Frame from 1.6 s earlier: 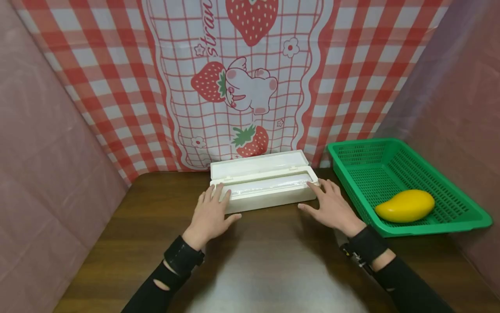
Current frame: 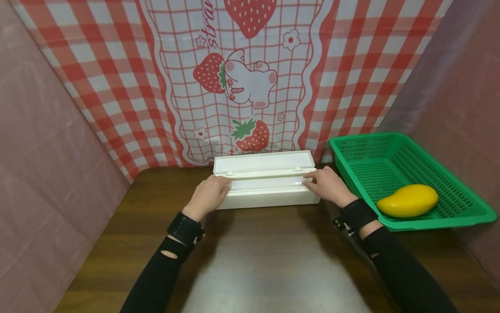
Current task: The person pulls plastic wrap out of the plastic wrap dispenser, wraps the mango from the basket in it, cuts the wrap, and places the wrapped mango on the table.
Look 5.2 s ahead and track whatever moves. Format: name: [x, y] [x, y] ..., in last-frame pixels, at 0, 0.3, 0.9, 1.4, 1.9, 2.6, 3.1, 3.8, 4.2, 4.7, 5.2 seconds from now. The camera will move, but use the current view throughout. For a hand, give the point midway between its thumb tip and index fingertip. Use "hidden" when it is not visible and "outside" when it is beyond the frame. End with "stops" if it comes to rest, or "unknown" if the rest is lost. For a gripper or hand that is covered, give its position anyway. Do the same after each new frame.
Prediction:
clear plastic wrap sheet: [267, 184] [267, 183] [267, 181] [266, 179] [266, 177] [266, 175] [266, 172] [266, 170] [267, 169] [267, 175] [267, 203]
left hand: [236, 184] [238, 184] [235, 184] [233, 179] [232, 177] [229, 173] [226, 169] [222, 165] [221, 164] [219, 173] [225, 217]
right hand: [307, 180] [306, 180] [308, 178] [308, 173] [310, 172] [313, 167] [317, 162] [322, 158] [325, 157] [327, 159] [321, 199]

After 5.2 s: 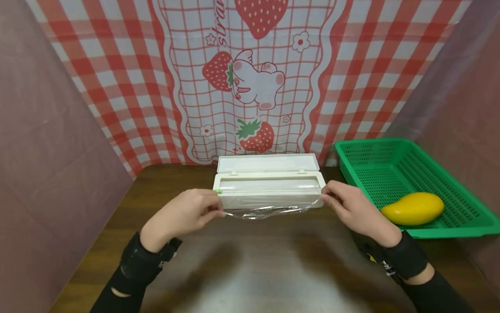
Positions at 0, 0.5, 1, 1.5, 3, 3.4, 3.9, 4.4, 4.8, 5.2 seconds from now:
clear plastic wrap sheet: [271, 203] [270, 221] [272, 225] stops
yellow mango: [414, 209] [414, 209] [414, 209] [414, 209] [414, 209] [414, 209] [413, 213] [415, 212] [407, 185] [359, 176]
left hand: [228, 216] [233, 242] [234, 243] [235, 243] [239, 238] stops
right hand: [325, 202] [317, 228] [317, 237] [315, 235] [392, 190] [404, 199] [410, 208] [407, 205] [399, 178] [357, 176]

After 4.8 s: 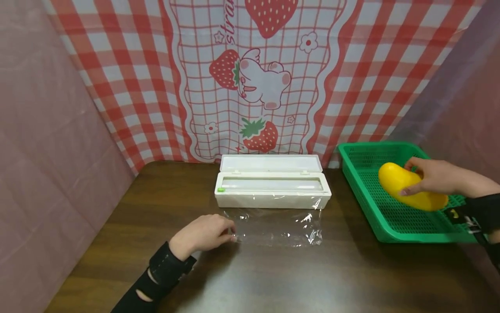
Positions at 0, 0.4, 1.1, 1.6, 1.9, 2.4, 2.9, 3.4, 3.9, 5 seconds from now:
clear plastic wrap sheet: [275, 224] [275, 225] [272, 230] [269, 234] [269, 236] [258, 236] [257, 236] [256, 232] [259, 225] [263, 222]
yellow mango: [412, 188] [365, 177] [292, 216] [267, 217] [263, 219] stops
left hand: [240, 237] [240, 238] [238, 236] [239, 236] [239, 237] [231, 238] [229, 239] [231, 232] [244, 217] [258, 208]
right hand: [403, 181] [362, 178] [291, 214] [268, 216] [263, 218] [260, 216] [261, 215] [261, 215] [260, 217] [266, 220]

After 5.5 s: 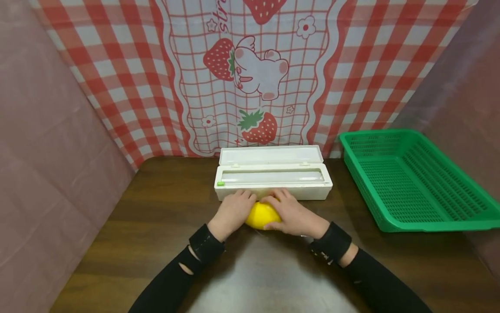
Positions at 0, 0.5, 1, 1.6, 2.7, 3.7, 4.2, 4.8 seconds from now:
clear plastic wrap sheet: [264, 216] [265, 216] [282, 216] [289, 214] [277, 214] [273, 215] [271, 213] [269, 212]
left hand: [257, 200] [262, 201] [263, 202] [264, 203] [263, 205] [255, 197] [255, 202] [255, 219]
right hand: [267, 214] [269, 217] [298, 219] [320, 235] [304, 208] [289, 205] [292, 212] [288, 212]

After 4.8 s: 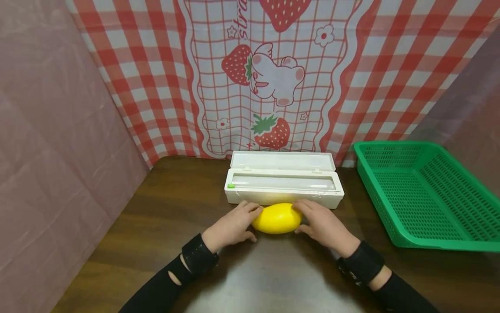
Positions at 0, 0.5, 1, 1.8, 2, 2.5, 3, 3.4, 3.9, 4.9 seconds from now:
left hand: [265, 223] [265, 214] [263, 209] [263, 204] [263, 204] [262, 204] [263, 202] [274, 214] [272, 210] [274, 215]
right hand: [298, 218] [297, 215] [298, 209] [298, 205] [300, 207] [294, 212] [297, 213] [297, 213] [296, 207] [297, 209]

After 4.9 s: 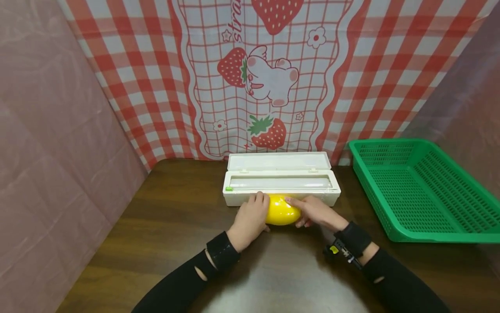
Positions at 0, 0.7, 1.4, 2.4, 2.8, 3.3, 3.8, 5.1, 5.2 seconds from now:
left hand: [272, 214] [270, 213] [272, 213] [268, 209] [269, 206] [267, 203] [266, 202] [262, 199] [259, 201]
right hand: [294, 207] [294, 205] [286, 213] [287, 209] [286, 207] [287, 204] [286, 203] [290, 201] [289, 200]

